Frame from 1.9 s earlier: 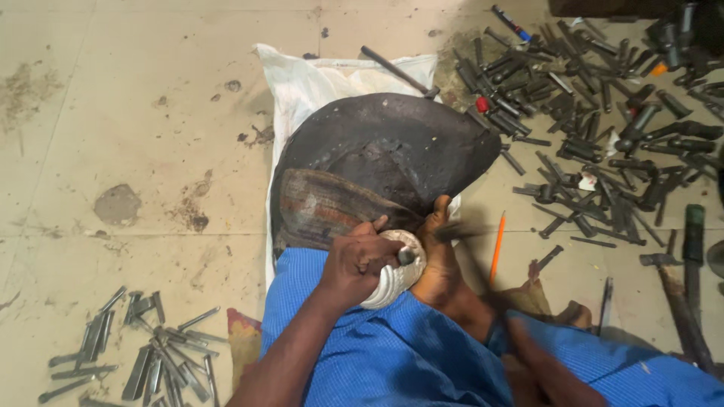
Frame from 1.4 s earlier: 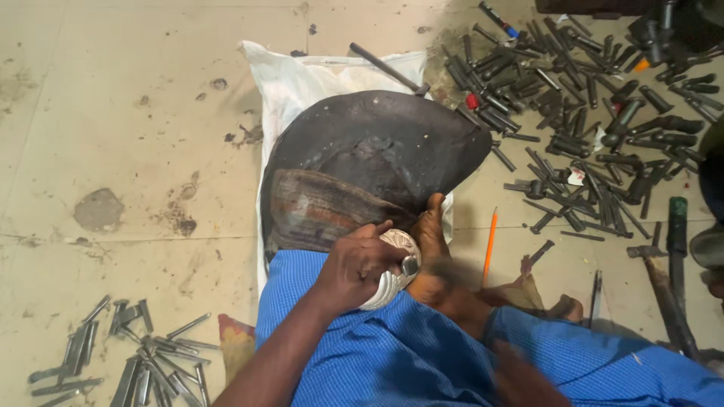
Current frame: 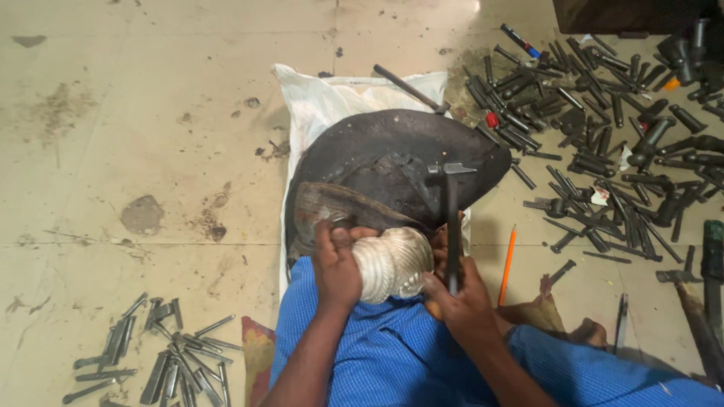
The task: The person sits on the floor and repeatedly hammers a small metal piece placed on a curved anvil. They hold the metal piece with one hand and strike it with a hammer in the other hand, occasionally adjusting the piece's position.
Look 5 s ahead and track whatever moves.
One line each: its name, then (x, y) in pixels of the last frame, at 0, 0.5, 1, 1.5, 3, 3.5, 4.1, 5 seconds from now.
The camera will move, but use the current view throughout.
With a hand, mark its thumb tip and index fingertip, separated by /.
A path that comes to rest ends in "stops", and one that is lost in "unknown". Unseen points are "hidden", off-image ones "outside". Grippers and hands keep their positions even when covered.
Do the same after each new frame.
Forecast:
embossed silver pot: (391, 265) (389, 275) (395, 273) (397, 274) (397, 279) (387, 278) (387, 278) (396, 277)
small dark-handled hammer: (454, 224) (424, 232) (485, 229) (430, 253) (477, 297) (428, 379) stops
thick steel punch: (338, 230) (330, 238) (367, 226) (386, 232) (415, 260) hidden hidden hidden
left hand: (340, 225)/(345, 217) (332, 238)/(333, 233) (377, 234)/(374, 218) (385, 241)/(392, 227) (396, 275)/(418, 253) (249, 337)/(241, 338) (346, 323)/(304, 256) (417, 326)/(362, 249)
right hand: (426, 278)/(438, 260) (423, 290)/(447, 251) (510, 299)/(517, 259) (498, 292)/(494, 246) (558, 358)/(572, 315) (457, 223)/(412, 220) (452, 232)/(421, 228) (451, 230)/(424, 243)

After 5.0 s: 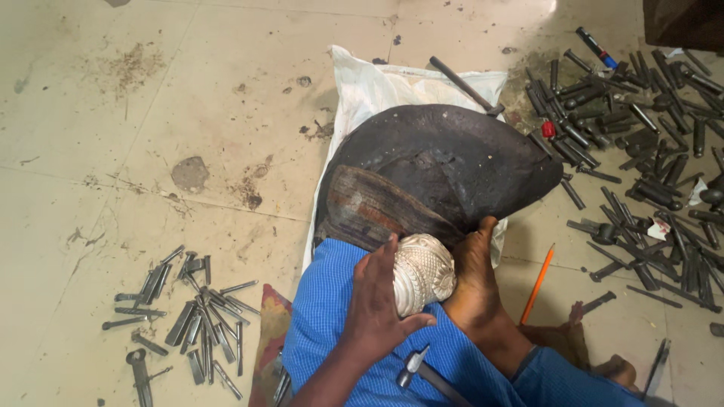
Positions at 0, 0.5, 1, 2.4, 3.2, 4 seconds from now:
left hand: (431, 326)/(389, 240) (424, 333)/(402, 248) (423, 328)/(405, 254) (435, 322)/(405, 238) (435, 316)/(406, 238) (414, 321)/(400, 231)
right hand: (483, 236)/(453, 245) (488, 238)/(439, 233) (499, 237)/(457, 231) (495, 226)/(433, 225) (492, 225)/(437, 230) (484, 224)/(436, 234)

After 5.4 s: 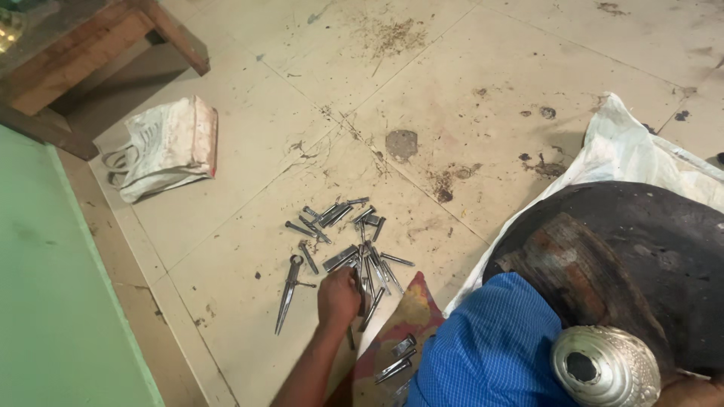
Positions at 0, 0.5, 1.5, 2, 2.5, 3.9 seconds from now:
small dark-handled hammer: hidden hidden outside outside outside (668, 382)
slim dark steel punch: hidden hidden (465, 264) (571, 276) (575, 291) (578, 307)
left hand: (353, 272)/(356, 267) (362, 244)/(350, 238) (473, 252)/(469, 250) (574, 296)/(577, 285) (579, 309)/(579, 297) (583, 326)/(583, 321)
right hand: (719, 343)/(688, 320) (713, 349)/(688, 324) (671, 349)/(657, 321) outside outside outside

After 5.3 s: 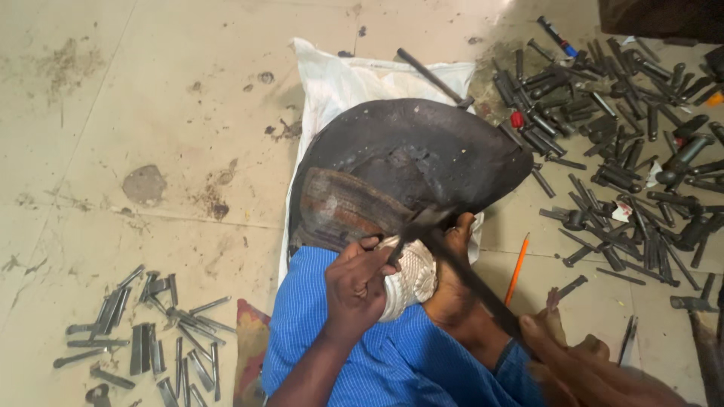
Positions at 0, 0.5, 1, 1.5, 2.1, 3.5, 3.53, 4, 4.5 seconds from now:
embossed silver pot: (404, 277) (404, 274) (405, 273) (407, 271) (409, 270) (373, 269) (373, 269) (383, 264) (387, 259)
small dark-handled hammer: (469, 277) (586, 292) (620, 303) (521, 306) (578, 355) (455, 365) (457, 366) (474, 362) (474, 362)
slim dark steel punch: (397, 249) (404, 257) (415, 260) (424, 268) (435, 280) hidden hidden hidden hidden
left hand: (383, 259)/(397, 250) (385, 266)/(398, 251) (388, 268)/(406, 255) (396, 270)/(414, 265) (399, 282)/(420, 272) (252, 345)/(226, 326) (251, 337)/(222, 317) (383, 313)/(387, 240) (402, 291)/(361, 229)
right hand: (467, 221)/(417, 215) (468, 221)/(412, 213) (468, 221)/(419, 216) (474, 224)/(438, 224) (472, 228)/(436, 231) (447, 232)/(463, 223) (448, 231)/(464, 222) (466, 223)/(435, 207) (456, 216)/(426, 206)

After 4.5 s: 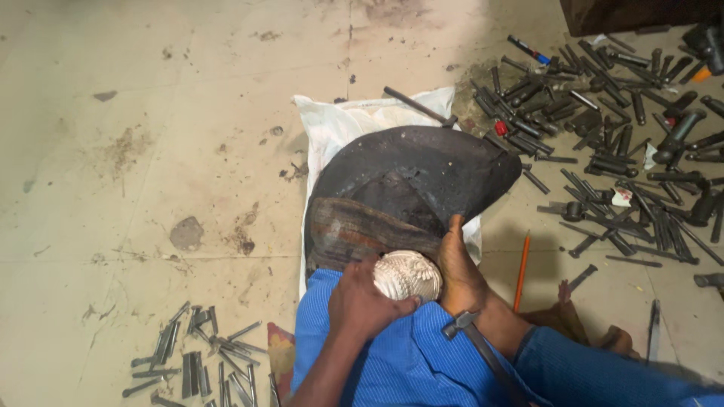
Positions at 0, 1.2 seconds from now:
embossed silver pot: (406, 278) (418, 263)
left hand: (417, 304)/(373, 251) (422, 270)/(377, 250)
right hand: (461, 227)/(432, 221) (492, 314)/(492, 310)

